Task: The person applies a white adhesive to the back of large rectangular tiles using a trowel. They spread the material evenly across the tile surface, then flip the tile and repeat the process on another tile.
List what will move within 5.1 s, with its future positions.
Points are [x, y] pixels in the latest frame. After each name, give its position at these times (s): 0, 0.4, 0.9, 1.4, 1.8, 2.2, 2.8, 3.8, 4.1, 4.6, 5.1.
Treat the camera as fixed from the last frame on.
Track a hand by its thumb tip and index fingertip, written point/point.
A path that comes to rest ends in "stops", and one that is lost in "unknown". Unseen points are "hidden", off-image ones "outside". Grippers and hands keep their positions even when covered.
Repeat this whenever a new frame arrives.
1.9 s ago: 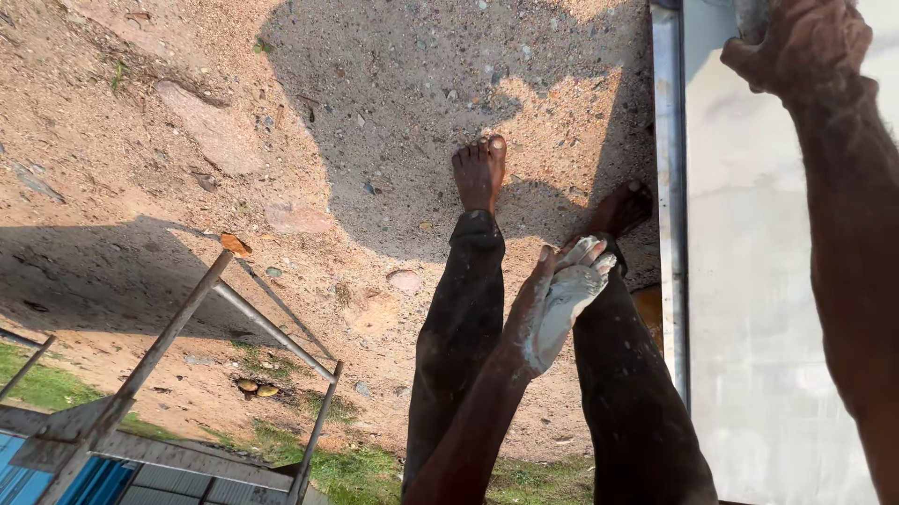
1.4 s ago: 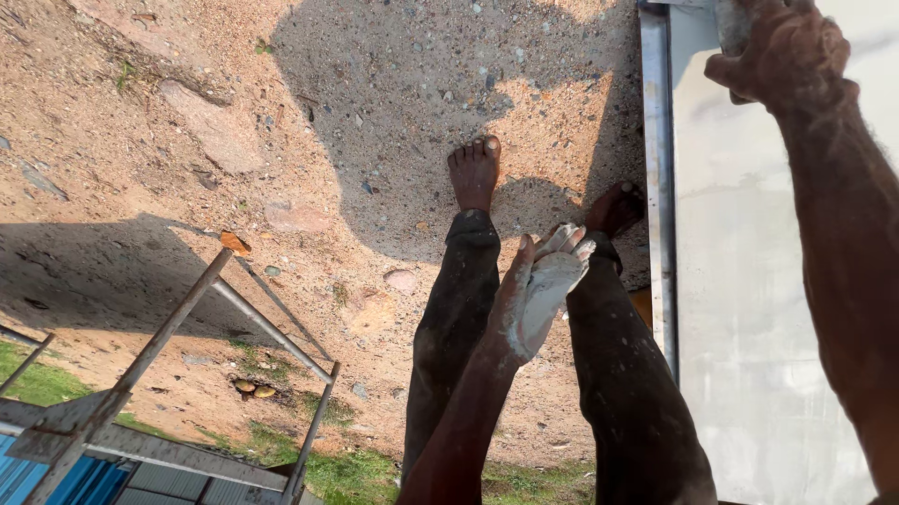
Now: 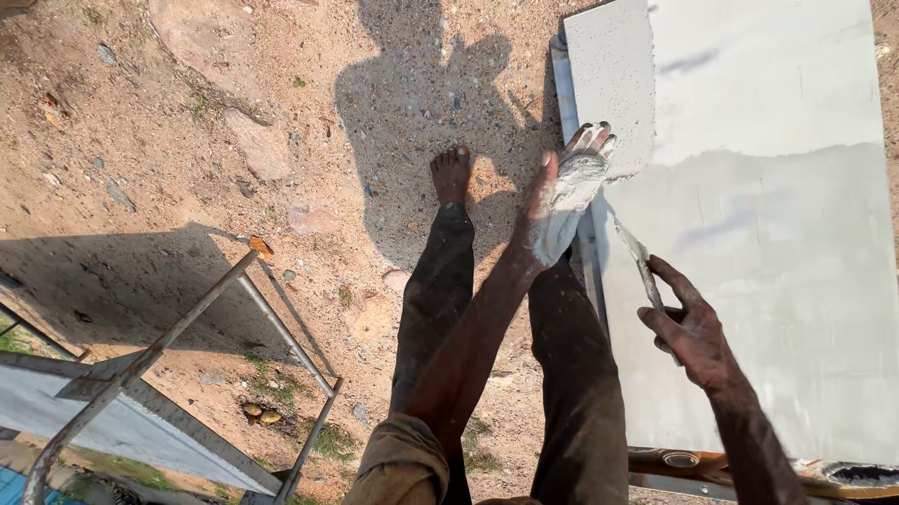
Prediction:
wide putty scraper: [635, 252] [654, 234] [681, 22] [683, 21] [687, 55] [680, 172] [634, 257] [763, 4] [764, 5] [753, 128] [586, 187]
left hand: [546, 163]/[594, 147] [504, 81]/[600, 78] [503, 159]/[546, 161] [504, 149]/[550, 155] [499, 155]/[546, 155] [513, 156]/[547, 141] [614, 161]/[628, 164] [549, 149]/[576, 159] [554, 147]/[581, 157] [548, 165]/[573, 169] [571, 144]/[618, 157]
right hand: [632, 304]/[642, 250] [667, 259]/[654, 211] [685, 58]/[707, 22] [685, 53]/[705, 36] [673, 110]/[698, 57] [663, 221]/[694, 173] [698, 271]/[628, 245] [764, 43]/outside [762, 44]/outside [724, 177]/[758, 131] [587, 249]/[608, 182]

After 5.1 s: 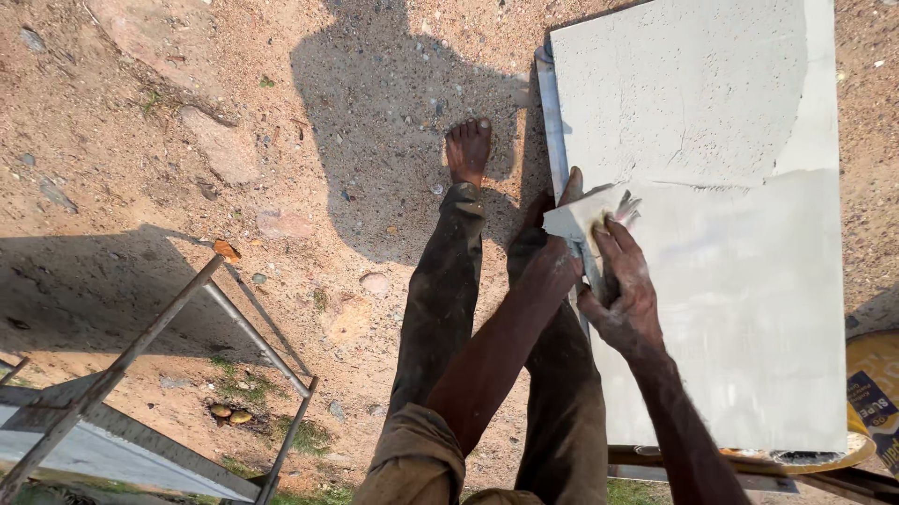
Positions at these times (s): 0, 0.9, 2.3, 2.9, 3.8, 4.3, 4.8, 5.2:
wide putty scraper: [590, 227] [603, 166] [599, 199] [677, 187] [785, 17] [599, 41] [610, 182] [559, 229]
left hand: [568, 172]/[609, 182] [439, 155]/[487, 137] [493, 193]/[516, 194] [482, 159]/[527, 138] [505, 145]/[544, 140] [486, 145]/[524, 137] [463, 141]/[514, 130] [444, 142]/[486, 116]
right hand: [590, 287]/[612, 224] [598, 198]/[603, 161] [587, 252]/[610, 200] [668, 241]/[678, 197] outside [620, 39]/[600, 37] [603, 234]/[582, 202] [572, 267]/[576, 220]

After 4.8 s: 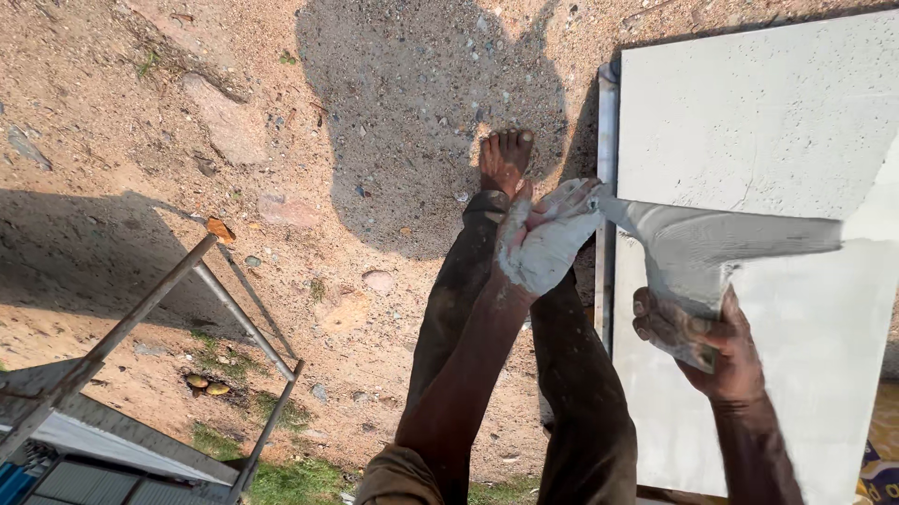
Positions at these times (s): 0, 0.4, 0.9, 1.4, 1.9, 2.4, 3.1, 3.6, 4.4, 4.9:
wide putty scraper: [695, 260] [612, 285] [676, 67] [667, 64] [670, 140] [719, 292] [779, 365] [790, 341] [898, 80] [896, 104]
left hand: [527, 183]/[583, 175] [511, 187]/[559, 159] [524, 183]/[564, 169] [517, 181]/[558, 169] [506, 197]/[543, 175] [559, 253]/[569, 228] [699, 263]/[778, 217] [694, 142]/[800, 153] [636, 216]/[660, 220] [645, 223]/[663, 225]
right hand: [681, 317]/[655, 272] [623, 330]/[631, 278] [668, 121]/[689, 72] [664, 117]/[684, 69] [658, 187]/[676, 148] [708, 352]/[731, 299] [755, 441]/[800, 380] [810, 390]/[815, 316] [880, 101]/outside [860, 135]/outside

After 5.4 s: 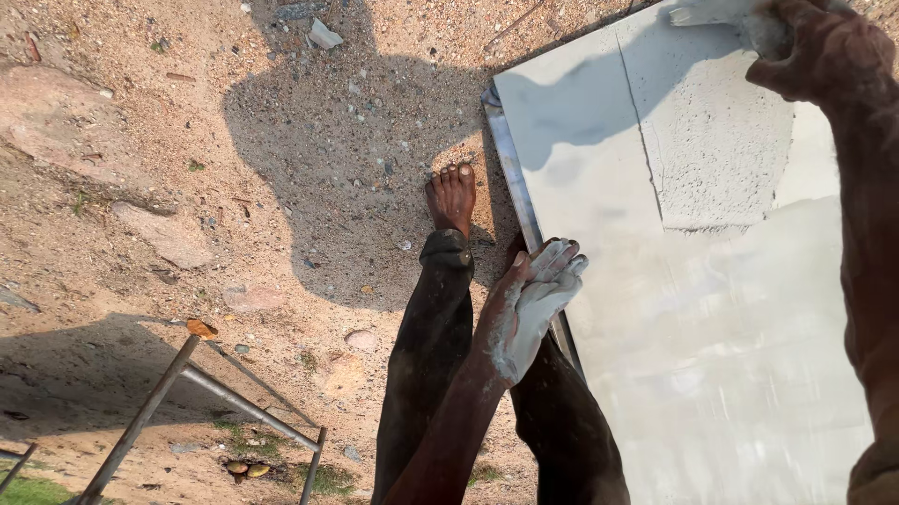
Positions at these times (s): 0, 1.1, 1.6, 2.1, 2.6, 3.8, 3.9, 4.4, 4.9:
wide putty scraper: [751, 20] [832, 229] [769, 423] [677, 193] [632, 44] [724, 305] [747, 305] [678, 378] [767, 273]
left hand: [518, 256]/[558, 242] [533, 271]/[559, 249] [546, 310]/[627, 300] [469, 279]/[527, 239] [493, 264]/[529, 245] [493, 279]/[520, 251] [535, 277]/[551, 248] [544, 281]/[632, 264] [424, 244]/[508, 180]
right hand: [761, 72]/[787, 18] [805, 286]/[853, 230] [746, 503]/[722, 421] [670, 255]/[688, 194] [644, 87]/[658, 32] [720, 348]/[732, 295] [751, 379]/[765, 314] [686, 486]/[702, 393] [753, 373]/[730, 277]

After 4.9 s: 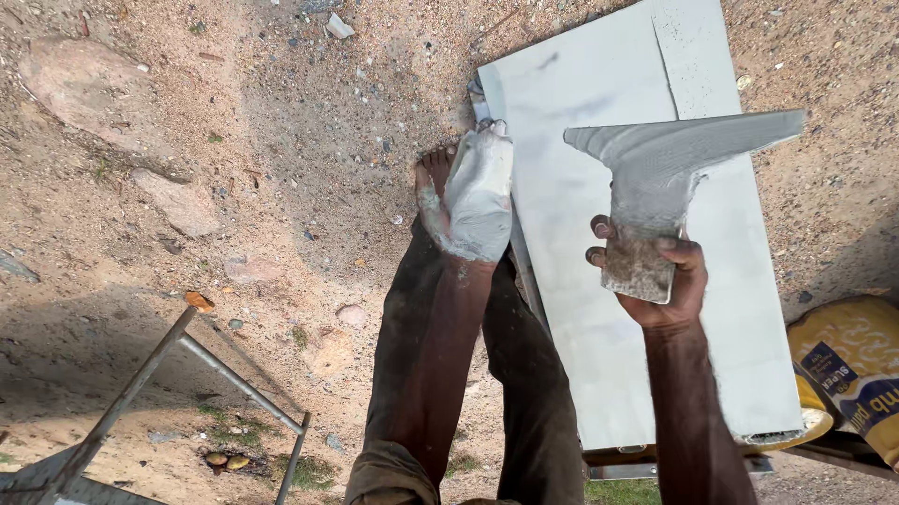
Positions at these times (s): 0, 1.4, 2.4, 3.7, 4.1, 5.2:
wide putty scraper: [657, 182] [677, 52] [658, 277] [666, 43] [717, 175] [633, 228]
left hand: [425, 170]/[488, 127] [466, 190]/[511, 181] [485, 225]/[553, 213] [473, 198]/[516, 192] [471, 195]/[510, 184] [425, 193]/[506, 162]
right hand: [649, 250]/[638, 190] [676, 79]/[692, 54] [652, 333]/[624, 296] [668, 73]/[699, 33] [723, 228]/[727, 185] [624, 281]/[645, 225]

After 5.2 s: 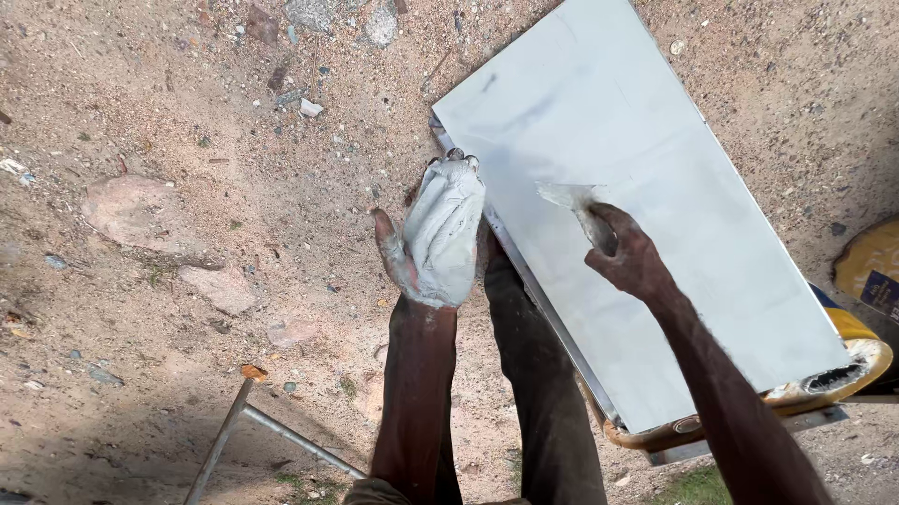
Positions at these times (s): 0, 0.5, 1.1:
wide putty scraper: [579, 205] [586, 14] [891, 246]
left hand: [378, 220]/[441, 178] [409, 239]/[449, 224] [429, 268]/[496, 238]
right hand: [585, 253]/[590, 199] [577, 23]/[588, 18] [846, 294]/[865, 253]

